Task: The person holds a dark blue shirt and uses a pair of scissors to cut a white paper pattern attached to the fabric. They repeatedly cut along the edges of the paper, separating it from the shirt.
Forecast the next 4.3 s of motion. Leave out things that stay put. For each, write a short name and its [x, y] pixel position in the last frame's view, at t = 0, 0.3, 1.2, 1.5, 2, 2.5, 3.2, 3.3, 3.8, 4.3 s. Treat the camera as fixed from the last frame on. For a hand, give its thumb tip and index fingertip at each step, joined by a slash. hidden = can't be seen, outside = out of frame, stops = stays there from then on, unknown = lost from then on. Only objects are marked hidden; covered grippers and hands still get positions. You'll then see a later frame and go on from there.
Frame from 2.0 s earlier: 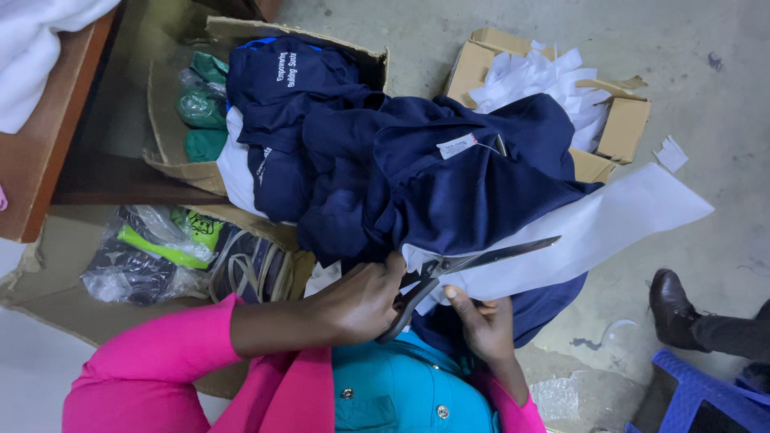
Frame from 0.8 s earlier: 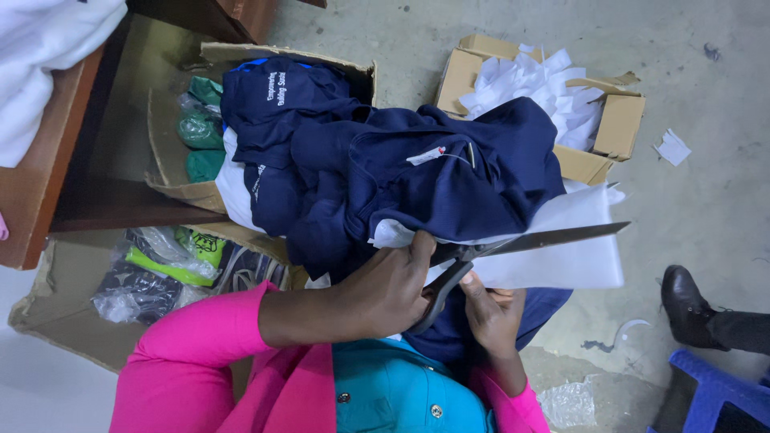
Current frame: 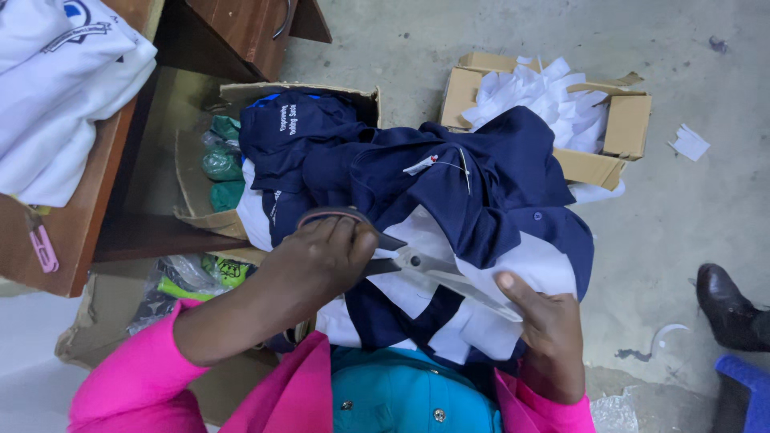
large black-handled scissors: [415, 261] [389, 275] [439, 282] [434, 244] [348, 255] [259, 92] [375, 189] [397, 170] [394, 204] [371, 317]
navy polo shirt with blue logo: [481, 223] [479, 224] [479, 225] [457, 229] [450, 249] [449, 244] [468, 233] [468, 238] [470, 239] [460, 240]
long white backing paper strip: [481, 271] [485, 272] [463, 268] [457, 223] [455, 233] [409, 205] [437, 221] [449, 216] [478, 201] [466, 203]
left hand: [353, 248]/[362, 242] [321, 298]/[333, 280] [371, 310]/[381, 287] [397, 280]/[387, 258] [379, 309]/[366, 288] [333, 171]/[307, 142] [409, 234]/[386, 230] [428, 220]/[406, 204] [408, 247]/[396, 239] [350, 367]/[341, 353]
right hand: [511, 284]/[527, 286] [494, 297]/[546, 339] [460, 312]/[454, 302] [533, 283]/[548, 250] [550, 236]/[534, 236] [526, 293]/[503, 267] [453, 291]/[433, 293] [453, 302]/[436, 298] [481, 256]/[467, 240] [478, 244]/[457, 225]

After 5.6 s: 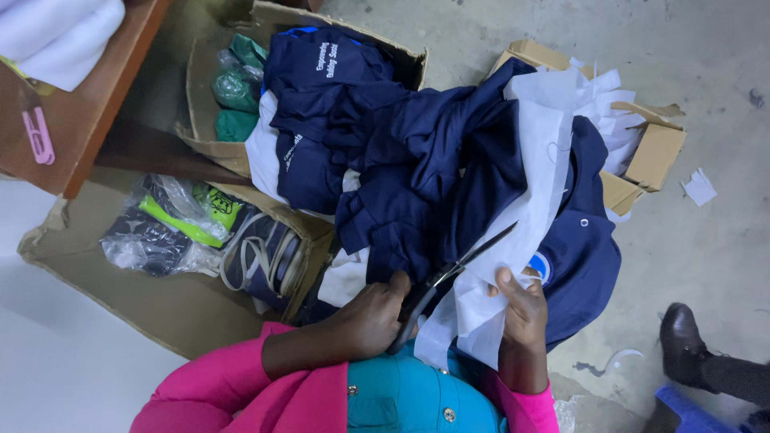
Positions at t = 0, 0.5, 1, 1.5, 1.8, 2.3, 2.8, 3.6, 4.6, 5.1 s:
large black-handled scissors: [448, 273] [451, 281] [446, 279] [400, 235] [477, 69] outside [399, 287] [419, 257] [433, 193] [397, 56]
long white backing paper strip: [529, 210] [525, 209] [514, 202] [549, 193] [514, 192] [513, 185] [504, 180] [505, 180] [466, 203] [538, 212]
left hand: [416, 331]/[405, 307] [426, 342]/[418, 325] [431, 340]/[422, 328] [366, 296]/[382, 281] [478, 133]/[457, 97] [540, 68]/[543, 32] [378, 347]/[363, 324] [400, 312]/[394, 298] [425, 256]/[431, 255] [418, 129]/[399, 101]
right hand: [503, 276]/[493, 300] [494, 295]/[494, 317] [477, 300]/[479, 314] [548, 262]/[568, 274] [496, 249]/[521, 228] [494, 239]/[484, 257] [483, 227]/[468, 212] [475, 234]/[469, 226] [447, 266]/[443, 282] [517, 268]/[492, 248]

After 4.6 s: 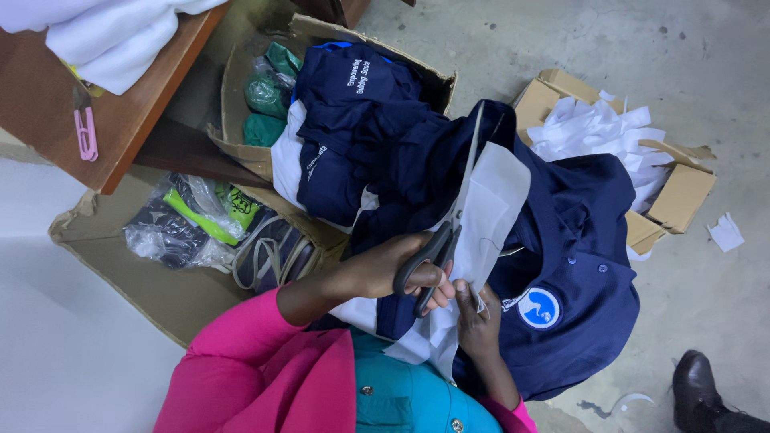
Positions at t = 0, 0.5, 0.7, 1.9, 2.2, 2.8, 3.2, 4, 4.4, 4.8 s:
large black-handled scissors: [455, 219] [432, 83] [503, 88] [410, 93] [343, 132] [454, 177] [458, 229] [472, 263] [481, 243] [550, 105]
navy polo shirt with blue logo: [523, 253] [506, 252] [504, 256] [553, 266] [518, 256] [540, 256] [537, 259] [537, 259] [539, 259] [520, 260]
long white backing paper strip: [485, 229] [558, 244] [676, 226] hidden hidden hidden hidden hidden hidden hidden
left hand: [441, 281]/[447, 280] [446, 156]/[429, 127] [487, 148]/[472, 118] [480, 154]/[452, 129] [396, 221]/[419, 187] [480, 249]/[462, 222] [451, 279]/[444, 262] [442, 318]/[433, 294] [460, 281]/[444, 258] [548, 149]/[529, 126]
right hand: [460, 290]/[455, 305] [531, 299]/[507, 276] [649, 239]/[646, 229] [456, 266]/[503, 237] [663, 266]/[652, 232] [486, 262]/[496, 251] [521, 245]/[510, 248] [522, 259]/[514, 264] [490, 278]/[488, 283] [578, 285]/[590, 261]

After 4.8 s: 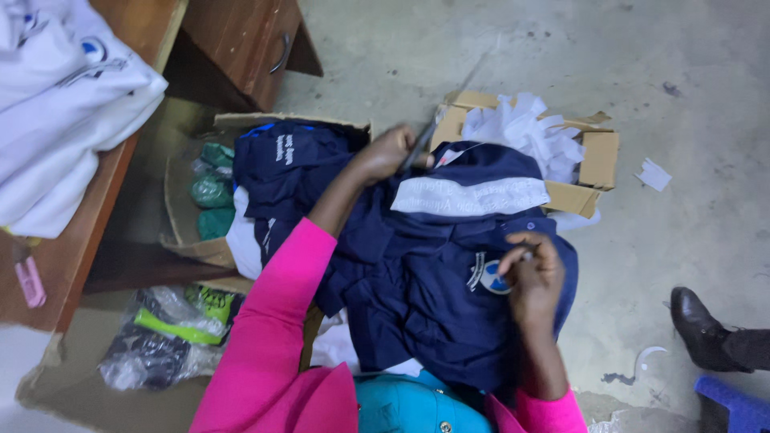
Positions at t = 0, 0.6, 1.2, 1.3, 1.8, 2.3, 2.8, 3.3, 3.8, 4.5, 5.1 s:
large black-handled scissors: [431, 130] [352, 117] [363, 152] [352, 146] [308, 209] [150, 204] [391, 169] [356, 180] [239, 180] [323, 214] [255, 208]
navy polo shirt with blue logo: [463, 265] [475, 256] [487, 247] [481, 247] [469, 260] [447, 255] [454, 263] [460, 277] [499, 244] [498, 267] [501, 279]
navy shirt with white lettering: [322, 224] [322, 224] [322, 224] [322, 224] [322, 224] [322, 224] [322, 224] [416, 218] [341, 232] [371, 248] [354, 244]
left hand: [443, 165]/[423, 151] [445, 226]/[439, 194] [405, 238]/[417, 206] [404, 231]/[406, 202] [410, 303]/[447, 252] [329, 180]/[301, 165] [417, 205]/[405, 194] [390, 232]/[369, 197] [304, 224]/[289, 198] [328, 220]/[306, 202] [305, 280]/[280, 225]
right hand: [510, 270]/[511, 245] [397, 193]/[397, 186] [558, 132]/[588, 135] [529, 157]/[523, 156] [432, 190]/[436, 145] [462, 187]/[457, 188] [455, 194]/[465, 209] [497, 178]/[487, 201] [507, 301]/[511, 310] [419, 236]/[439, 227] [458, 265]/[465, 231]

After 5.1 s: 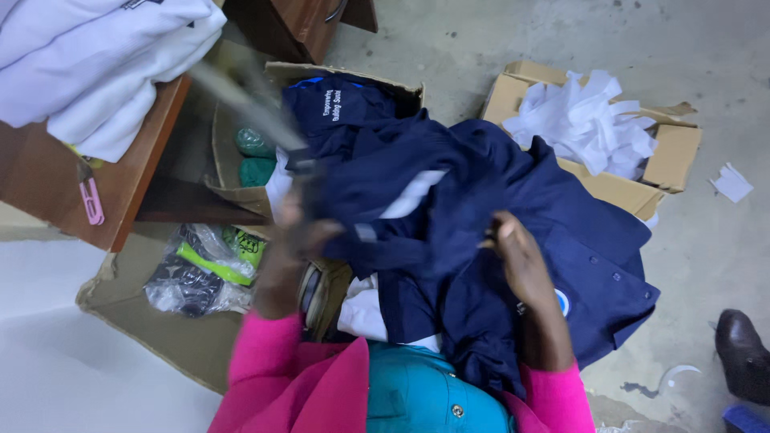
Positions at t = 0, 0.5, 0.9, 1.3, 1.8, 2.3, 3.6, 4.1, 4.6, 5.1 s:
large black-handled scissors: [298, 156] [177, 224] [471, 240] [431, 194] [460, 234] [412, 145] [431, 156] [429, 131] [416, 103] [467, 128]
navy polo shirt with blue logo: [541, 265] [506, 257] [535, 250] [524, 254] [517, 242] [506, 245] [498, 271] [496, 275] [498, 259] [502, 259]
square white backing paper with logo: hidden hidden hidden [473, 286] [472, 275] [471, 262] [533, 220] [503, 201] [512, 199] [539, 207]
navy shirt with white lettering: [397, 204] [268, 251] [322, 227] stops
left hand: [340, 236]/[321, 178] [179, 295]/[155, 274] [467, 316]/[461, 241] [449, 280]/[453, 230] [450, 322]/[481, 262] [439, 204]/[420, 166] [460, 227]/[449, 192] [438, 216]/[445, 183] [444, 174]/[445, 149] [476, 166]/[465, 134]
right hand: [497, 243]/[511, 209] [599, 305]/[616, 295] [476, 321]/[468, 290] [524, 293]/[514, 283] [497, 271]/[501, 274] [471, 297]/[491, 308] [540, 307]/[550, 297] [533, 258]/[528, 225] [556, 252]/[555, 242] [556, 264]/[541, 263]

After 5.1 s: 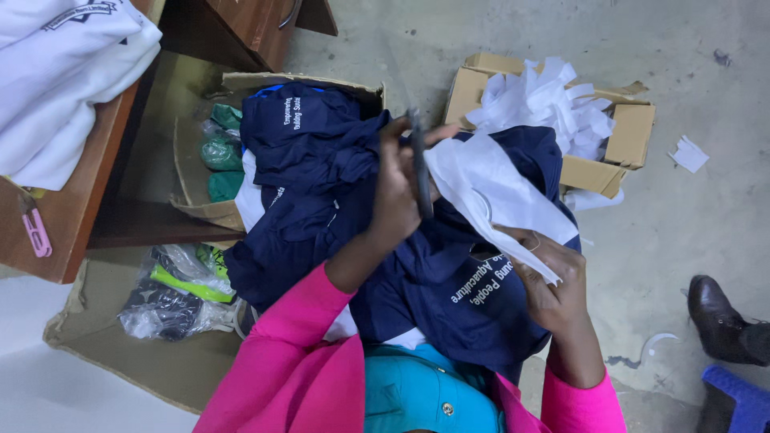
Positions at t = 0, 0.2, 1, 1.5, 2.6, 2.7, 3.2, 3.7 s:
large black-handled scissors: [415, 126] [436, 79] [405, 319] [441, 279] [451, 266] [449, 263] [451, 253] [431, 244]
navy polo shirt with blue logo: [463, 253] [455, 244] [451, 230] [446, 227] stops
square white backing paper with logo: [493, 198] [512, 202] [527, 187] [543, 201] [538, 210] [534, 211] [513, 219] [513, 220]
left hand: [427, 163]/[415, 132] [461, 141]/[439, 104] [379, 364]/[401, 336] [425, 330]/[426, 302] [436, 310]/[437, 280] [439, 305]/[436, 275] [443, 306]/[439, 273] [395, 292]/[404, 259]
right hand: [515, 253]/[502, 253] [550, 254]/[548, 232] [532, 242]/[530, 208] [507, 269]/[515, 246] [505, 283]/[486, 261] [506, 278]/[483, 258] [499, 276]/[468, 262] [528, 256]/[527, 245]

